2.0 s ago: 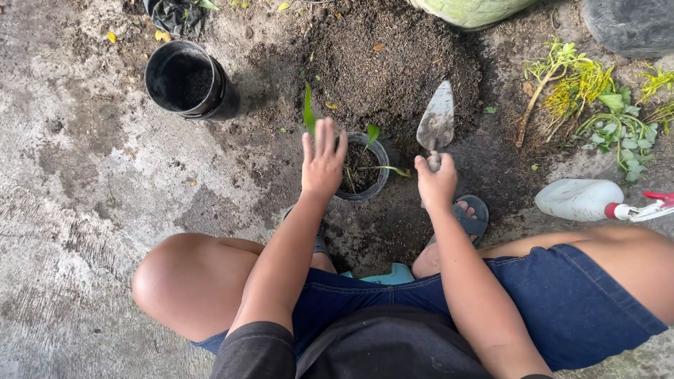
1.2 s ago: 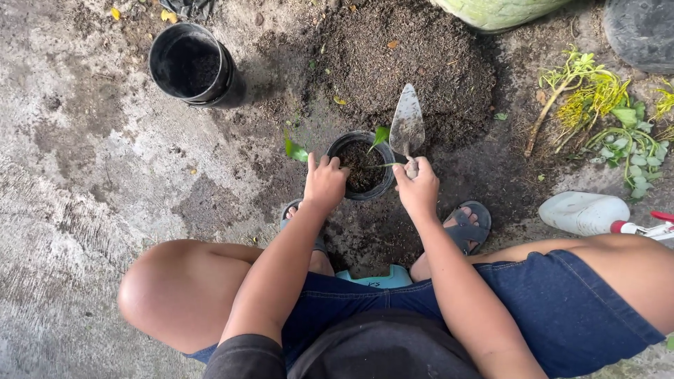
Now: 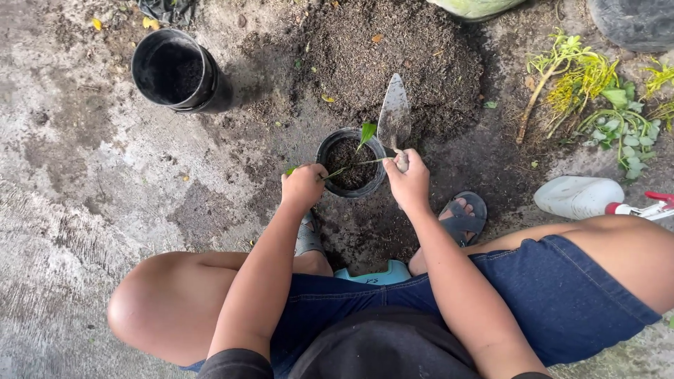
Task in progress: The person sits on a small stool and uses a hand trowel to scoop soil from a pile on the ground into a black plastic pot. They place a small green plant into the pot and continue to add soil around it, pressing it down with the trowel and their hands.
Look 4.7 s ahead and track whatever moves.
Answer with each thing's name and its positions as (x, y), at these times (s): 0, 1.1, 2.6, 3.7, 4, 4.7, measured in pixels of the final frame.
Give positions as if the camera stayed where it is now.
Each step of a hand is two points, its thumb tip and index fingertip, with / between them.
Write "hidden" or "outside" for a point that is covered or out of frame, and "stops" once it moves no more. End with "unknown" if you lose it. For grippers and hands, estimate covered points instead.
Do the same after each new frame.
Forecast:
metal hand trowel: (395, 128) (475, 167) (395, 179) (349, 197) (351, 194) (352, 187)
left hand: (318, 181)/(324, 178) (444, 149)/(452, 143) (331, 174)/(326, 168) (319, 158)/(321, 160) (324, 161)/(323, 161) (319, 164)/(322, 164)
right hand: (387, 162)/(396, 165) (464, 181)/(468, 185) (408, 206)/(412, 197) (365, 201)/(372, 198) (369, 200)/(373, 198) (371, 199)/(374, 192)

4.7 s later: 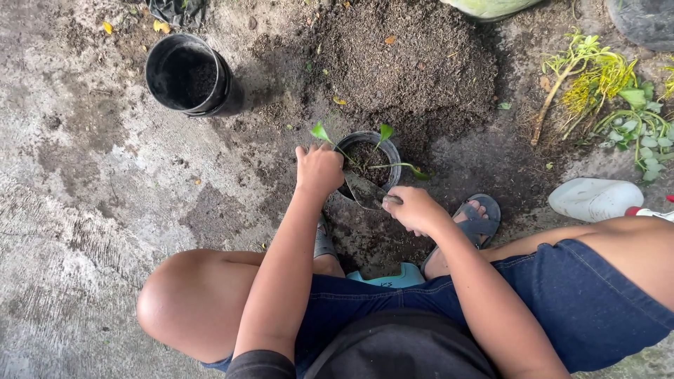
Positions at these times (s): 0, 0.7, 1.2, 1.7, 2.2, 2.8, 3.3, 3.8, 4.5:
metal hand trowel: (371, 195) (380, 199) (390, 207) (371, 203) (363, 203) (362, 198) (422, 206) (442, 162) (491, 155)
small green plant: (363, 163) (368, 164) (363, 165) (365, 164) (366, 165) (366, 165) (361, 167) (380, 159) (367, 158)
left hand: (334, 170)/(337, 170) (342, 164)/(360, 147) (340, 168)/(342, 171) (336, 171)/(334, 176) (339, 172)/(338, 176) (333, 171)/(336, 178) (323, 195)/(322, 192) (382, 168)/(376, 149) (433, 187)/(415, 171)
right hand: (391, 207)/(393, 199) (403, 212)/(405, 205) (410, 216)/(413, 209) (390, 211)/(393, 210) (379, 210)/(381, 207) (379, 205)/(379, 205) (451, 235)/(453, 218) (443, 191)/(451, 179) (485, 168)/(480, 174)

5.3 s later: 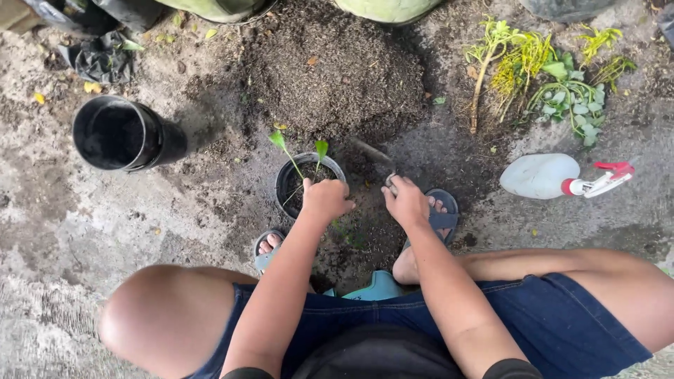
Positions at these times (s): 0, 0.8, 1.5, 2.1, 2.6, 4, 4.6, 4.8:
metal hand trowel: (381, 164) (376, 176) (373, 167) (347, 192) (336, 179) (327, 191) stops
small green plant: (305, 177) (310, 182) (298, 159) (288, 181) (302, 196) (309, 197) (303, 191) (307, 191)
left hand: (351, 205)/(343, 202) (374, 201)/(369, 208) (308, 188)/(309, 175) (293, 197)/(300, 192) (290, 196)/(290, 198) (296, 206)/(301, 206) (291, 198)/(298, 194) (296, 199)/(302, 195)
right hand: (385, 190)/(390, 186) (391, 183)/(391, 196) (374, 181)/(381, 186) (357, 211)/(365, 205) (353, 210)/(355, 198) (341, 203)/(347, 205) (345, 205)/(349, 202) (347, 207)/(349, 205)

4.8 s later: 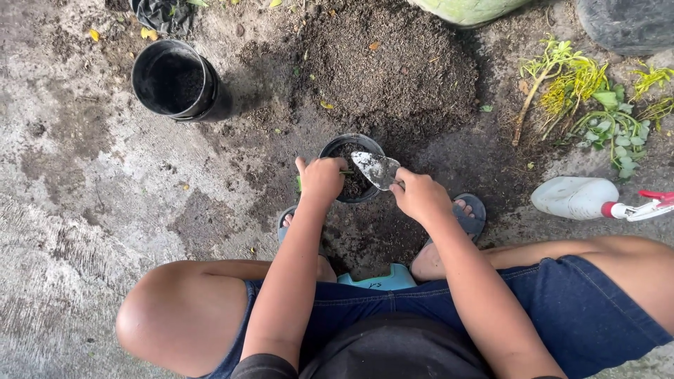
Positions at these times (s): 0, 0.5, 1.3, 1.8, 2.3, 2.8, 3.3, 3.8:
metal hand trowel: (382, 174) (391, 155) (394, 157) (406, 157) (393, 203) (360, 198) (363, 203) (393, 214)
small green plant: (347, 172) (335, 199) (335, 194) (328, 205) (337, 135) (335, 134) (333, 135) (339, 141)
left hand: (337, 177)/(343, 174) (334, 171)/(340, 168) (332, 173)/(339, 172) (333, 161)/(342, 162) (339, 155)/(345, 159) (341, 156)/(345, 160) (333, 156)/(340, 159) (336, 147)/(340, 148)
right hand: (397, 188)/(397, 187) (401, 182)/(407, 174) (404, 190)/(406, 177) (413, 182)/(416, 180) (404, 215)/(412, 210) (367, 208)/(376, 207) (373, 211)/(380, 211) (412, 224)/(416, 229)

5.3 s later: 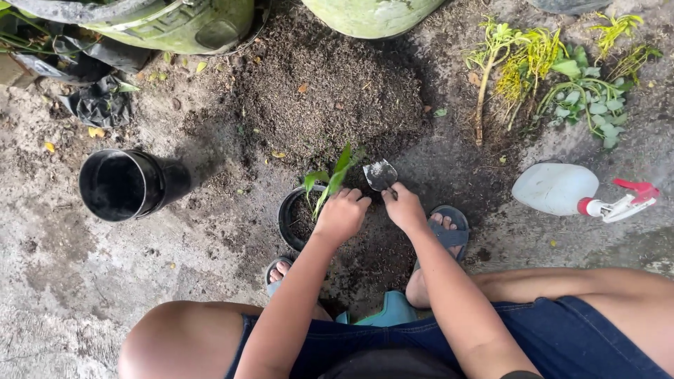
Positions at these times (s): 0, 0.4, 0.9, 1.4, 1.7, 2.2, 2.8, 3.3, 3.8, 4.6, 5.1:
metal hand trowel: (381, 177) (386, 200) (354, 246) (345, 229) (348, 224) (336, 239) (344, 233) (341, 239) (333, 242) (336, 240) (342, 242)
small green plant: (324, 192) (292, 197) (303, 211) (293, 197) (273, 206) (263, 225) (287, 213) (286, 214) (291, 221) (292, 220) (281, 210)
left hand: (362, 208)/(366, 205) (323, 217)/(330, 213) (310, 224)/(329, 212) (306, 213)/(315, 214) (299, 217)/(304, 222) (290, 224)/(298, 220) (300, 221)/(307, 220) (304, 223)/(307, 222) (304, 225)/(309, 225) (302, 224)/(309, 225) (290, 224)/(294, 220)
right hand: (383, 192)/(387, 193) (395, 220)/(401, 215) (371, 263)/(378, 257) (359, 268)/(363, 245) (361, 263)/(365, 244) (348, 267)/(353, 252) (355, 263)/(360, 249) (350, 269)/(354, 249) (341, 266)/(347, 252) (344, 269)/(352, 255) (362, 264)/(367, 252)

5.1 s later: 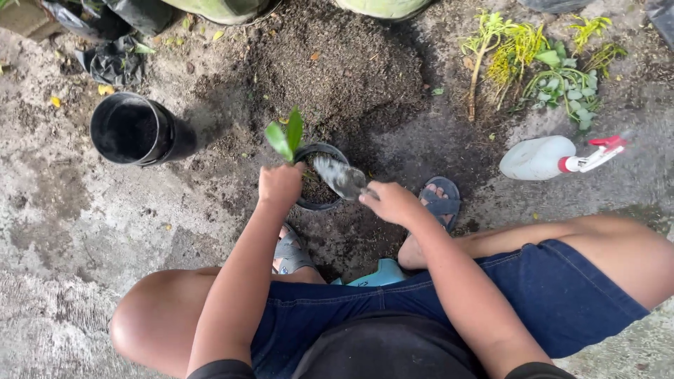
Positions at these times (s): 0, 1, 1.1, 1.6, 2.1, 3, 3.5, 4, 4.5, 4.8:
metal hand trowel: (347, 182) (435, 125) (431, 132) (414, 142) (400, 143) (393, 146) (369, 137) (379, 188) (372, 157) (393, 156)
small green plant: (290, 151) (315, 129) stops
left hand: (292, 179)/(296, 177) (382, 175)/(384, 165) (378, 170)/(381, 160) (362, 166)/(363, 154) (358, 165)/(358, 152) (344, 155)/(330, 142) (352, 154)/(346, 141) (359, 163)/(362, 154) (348, 166)/(351, 155) (359, 166)/(362, 153)
right hand: (365, 199)/(369, 195) (423, 147)/(432, 146) (417, 153)/(427, 153) (406, 168)/(412, 164) (397, 167)/(403, 162) (399, 171)/(402, 163) (386, 163)/(386, 156) (391, 194)/(396, 197) (390, 157)/(386, 170) (414, 159)/(406, 172)

